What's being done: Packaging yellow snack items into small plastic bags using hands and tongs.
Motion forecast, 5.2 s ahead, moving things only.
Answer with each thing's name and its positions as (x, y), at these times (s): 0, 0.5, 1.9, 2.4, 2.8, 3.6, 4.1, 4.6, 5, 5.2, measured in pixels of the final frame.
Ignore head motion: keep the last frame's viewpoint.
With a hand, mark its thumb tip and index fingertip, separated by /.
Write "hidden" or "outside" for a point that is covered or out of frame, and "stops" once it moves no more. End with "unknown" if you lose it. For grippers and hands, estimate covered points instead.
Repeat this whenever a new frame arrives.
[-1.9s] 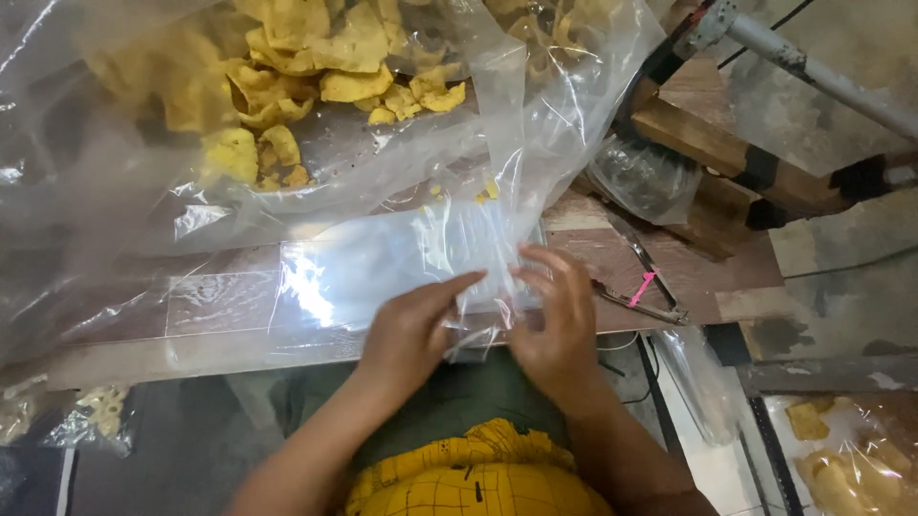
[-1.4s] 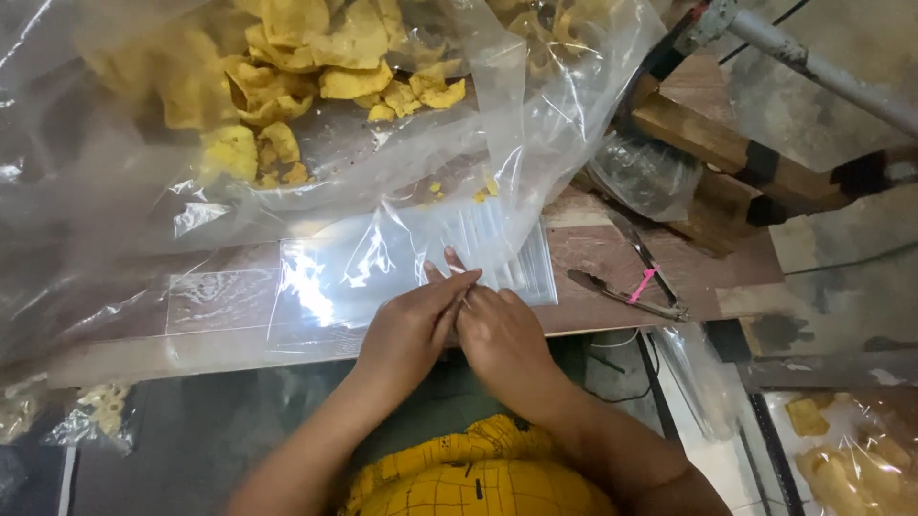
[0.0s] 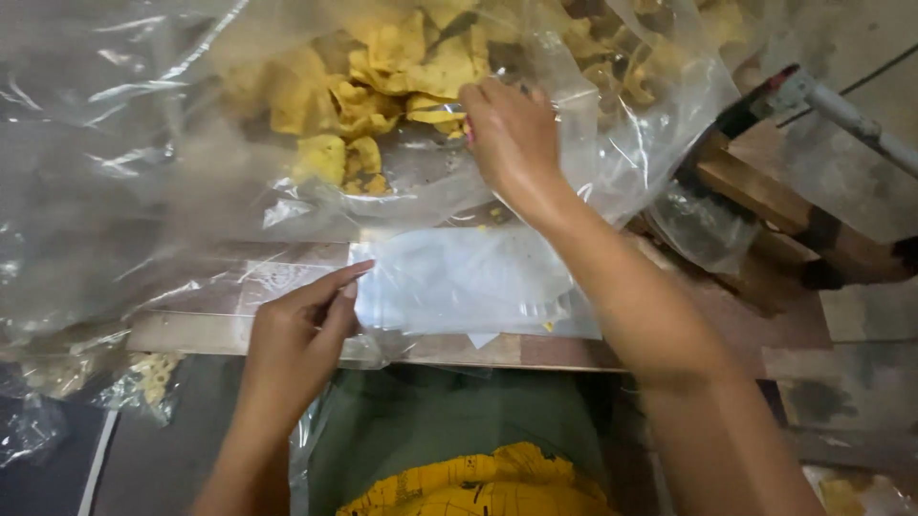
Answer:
metal tongs with pink band: (465, 120) (511, 135) (488, 285) (508, 316) (571, 208) (482, 127) (521, 100) (517, 219) (563, 251) (574, 242)
small clear plastic bag: (394, 308) (384, 285) (400, 289) (401, 293) (419, 286) (384, 270) (404, 269) (435, 287) (459, 294) (467, 287)
curved yellow chip: (433, 110) (401, 131) (403, 269) (404, 271) (420, 274) hidden hidden hidden hidden hidden
crumpled yellow chip: hidden hidden (459, 334) (477, 350) (480, 237) (384, 266) (404, 262) hidden hidden hidden
squarish yellow chip: hidden (383, 173) (383, 173) (383, 173) (383, 173) (383, 173) (397, 147) (427, 247) (454, 286) (468, 285)
left hand: (349, 294)/(368, 263) (356, 248)/(376, 234) (366, 245)/(385, 233) (368, 246)/(386, 236) (394, 247)/(416, 235) (348, 232)/(378, 219) (369, 227)/(399, 217) (410, 238)/(438, 221) (441, 231)/(473, 219) (440, 232)/(468, 213)
right hand: (491, 132)/(474, 128) (512, 142)/(502, 120) (503, 280)/(497, 282) (525, 330)/(515, 321) (561, 231)/(550, 194) (471, 164)/(476, 116) (505, 130)/(512, 100) (522, 209)/(533, 221) (582, 233)/(569, 229) (596, 224)/(583, 220)

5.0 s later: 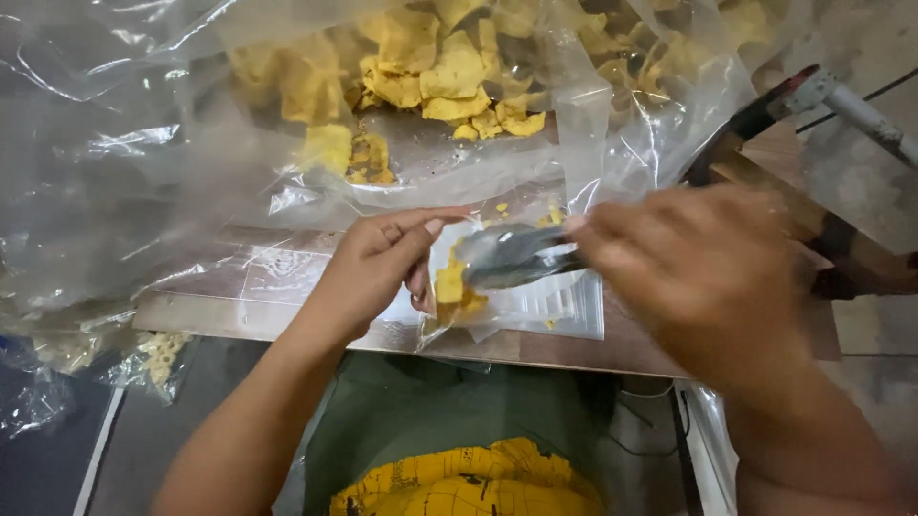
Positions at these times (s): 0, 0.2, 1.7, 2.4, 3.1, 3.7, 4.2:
metal tongs with pink band: (562, 249) (574, 241) (576, 105) (573, 149) (477, 152) (481, 144) (486, 136)
small clear plastic bag: (458, 290) (466, 282) (437, 272) (440, 284) (433, 298) stops
squarish yellow chip: (452, 281) (466, 281) (435, 271) (439, 281) (430, 294) stops
left hand: (441, 225)/(474, 214) (440, 226)/(470, 208) (399, 232)/(432, 217) (403, 242)/(435, 224) (381, 268)/(414, 245) stops
right hand: (584, 232)/(570, 227) (599, 224)/(585, 220) (568, 114)/(573, 109) (586, 148)/(575, 141) (504, 153)/(480, 154) (506, 143)/(485, 143) (515, 138)/(489, 135)

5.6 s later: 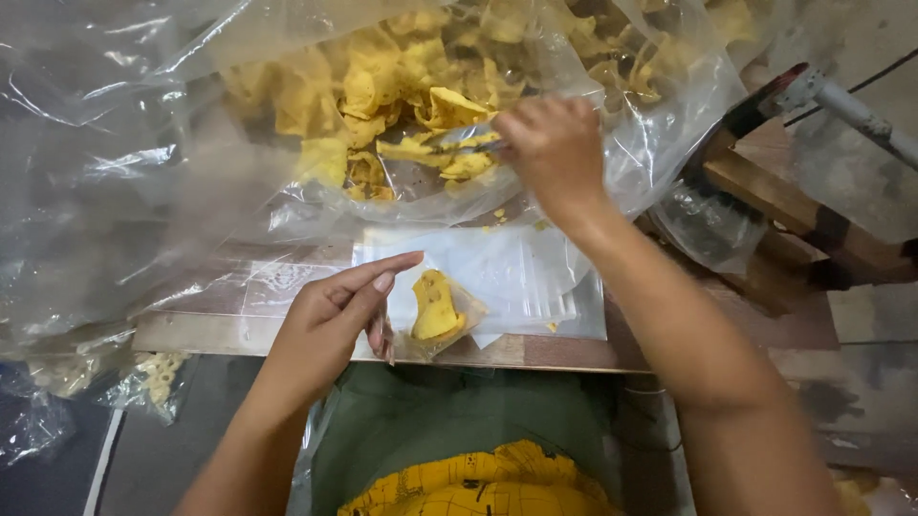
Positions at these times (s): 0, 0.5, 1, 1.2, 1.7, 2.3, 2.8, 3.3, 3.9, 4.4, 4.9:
metal tongs with pink band: (491, 136) (585, 241) (578, 302) (548, 295) (717, 327) (712, 328) stops
small clear plastic bag: (438, 308) (453, 307) (468, 305) (470, 300) (473, 289) (680, 297) (704, 316) (707, 327) (746, 296) (758, 273) (801, 233)
squarish yellow chip: (435, 305) (454, 315) hidden hidden hidden hidden hidden hidden hidden hidden hidden
flat yellow chip: (412, 152) (485, 295) (495, 328) (504, 299) (498, 280) hidden hidden hidden hidden hidden hidden
left hand: (389, 278)/(420, 254) (433, 258)/(462, 238) (459, 268)/(488, 247) (460, 250)/(488, 234) (436, 239)/(468, 217) (694, 260)/(716, 226) (711, 369)/(718, 244) (710, 354)/(720, 246) (751, 245)/(770, 245) (774, 245)/(797, 227) (834, 142)/(829, 152)
right hand: (503, 139)/(497, 122) (625, 196)/(611, 220) (533, 305)/(544, 297) (524, 293)/(525, 298) (689, 353)/(718, 293) (685, 323)/(675, 329) (759, 297)/(774, 297) (832, 313)/(820, 261) (855, 288)/(820, 273) (850, 281)/(844, 264) outside

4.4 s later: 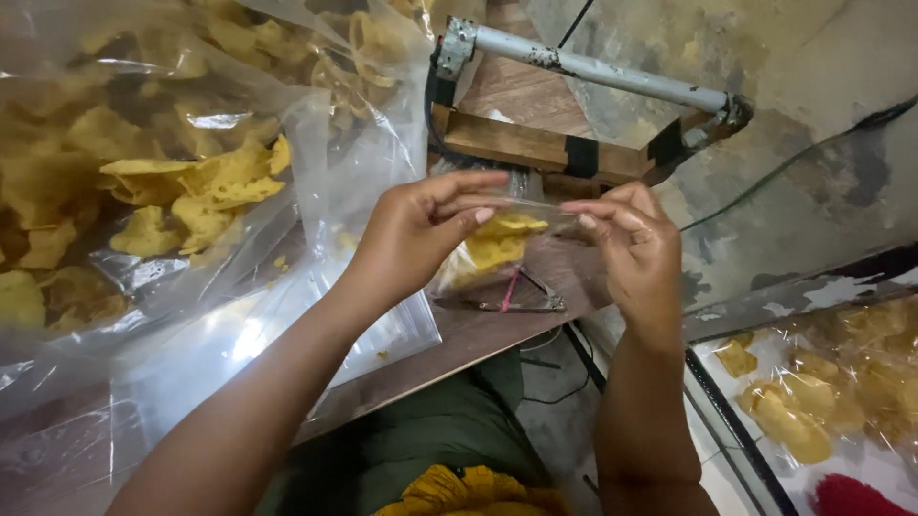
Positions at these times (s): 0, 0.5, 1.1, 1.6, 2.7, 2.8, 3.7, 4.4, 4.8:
small clear plastic bag: (499, 241) (539, 177) (536, 173) (457, 236) (384, 347) (385, 349) (731, 425) hidden hidden
left hand: (487, 215)/(502, 187) (517, 83)/(522, 93) (513, 77)/(521, 84) (416, 191)/(421, 189) (388, 355)/(356, 316) (384, 356)/(353, 319) (451, 358)/(478, 336) outside/(556, 515) (464, 461)/(474, 440)
right hand: (582, 213)/(574, 197) (633, 113)/(625, 123) (633, 111)/(634, 118) (586, 175)/(575, 192) (389, 388)/(417, 300) (391, 385)/(415, 305) (744, 436)/(745, 419) (523, 287)/(523, 260) (272, 185)/(280, 163)

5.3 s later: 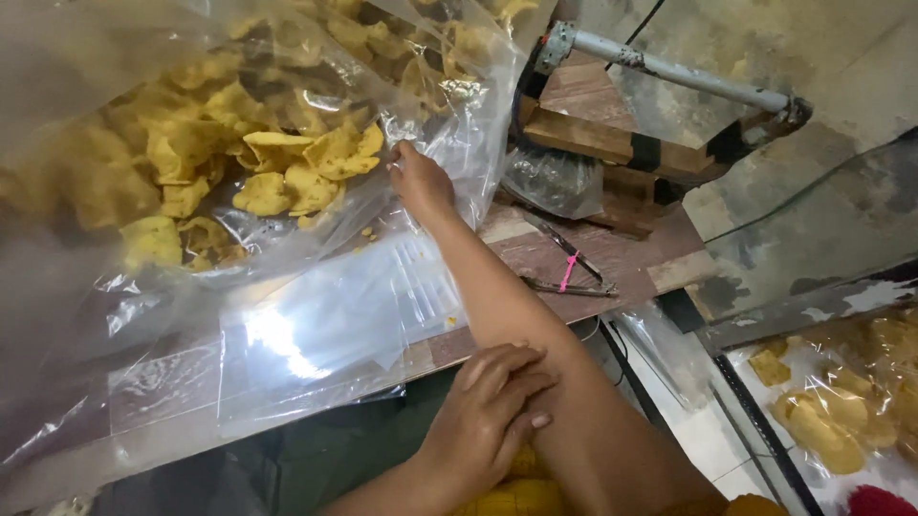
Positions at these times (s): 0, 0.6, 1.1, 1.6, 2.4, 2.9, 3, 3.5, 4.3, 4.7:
small clear plastic bag: hidden hidden hidden hidden (311, 343) (330, 337) (330, 330) (351, 302) (346, 306) (344, 367)
left hand: (545, 410)/(552, 373) (513, 429)/(521, 417) (508, 453)/(522, 432) (502, 496)/(535, 456) (394, 392)/(383, 356) (359, 366)/(364, 354) (359, 361)/(363, 350) (274, 318)/(284, 311) (269, 314)/(283, 317) (348, 319)/(338, 334)
right hand: (397, 166)/(394, 165) (396, 162)/(397, 158) (396, 162)/(398, 162) (397, 159)/(398, 161) (394, 189)/(393, 160) (390, 358)/(376, 348) (386, 345)/(377, 341) (432, 225)/(430, 230) (431, 236)/(436, 221) (336, 359)/(354, 323)

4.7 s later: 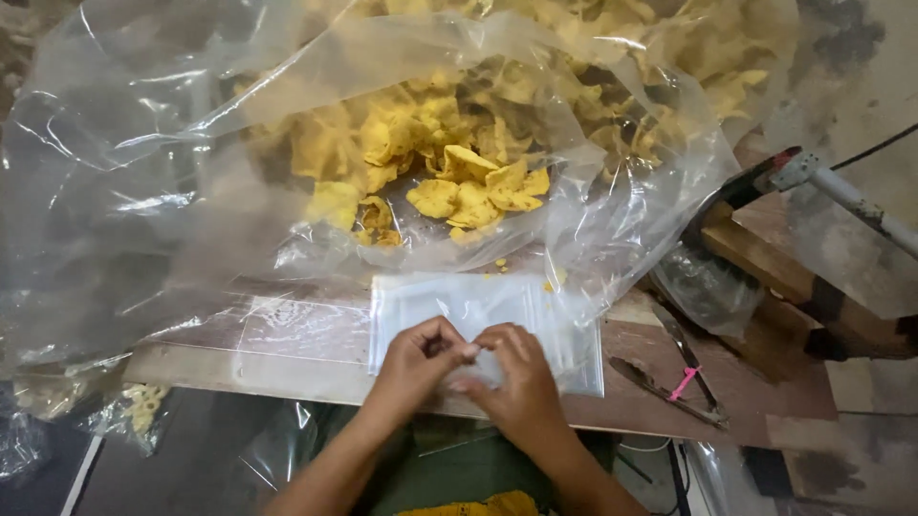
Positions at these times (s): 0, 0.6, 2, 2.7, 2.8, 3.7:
left hand: (474, 348)/(460, 358) (484, 358)/(479, 372) (473, 355)/(477, 362) (469, 345)/(475, 360) (469, 345)/(473, 362) (462, 350)/(474, 347)
right hand: (456, 382)/(477, 354) (479, 375)/(489, 362) (482, 373)/(491, 369) (480, 371)/(488, 365) (481, 369)/(487, 365) (502, 332)/(508, 342)

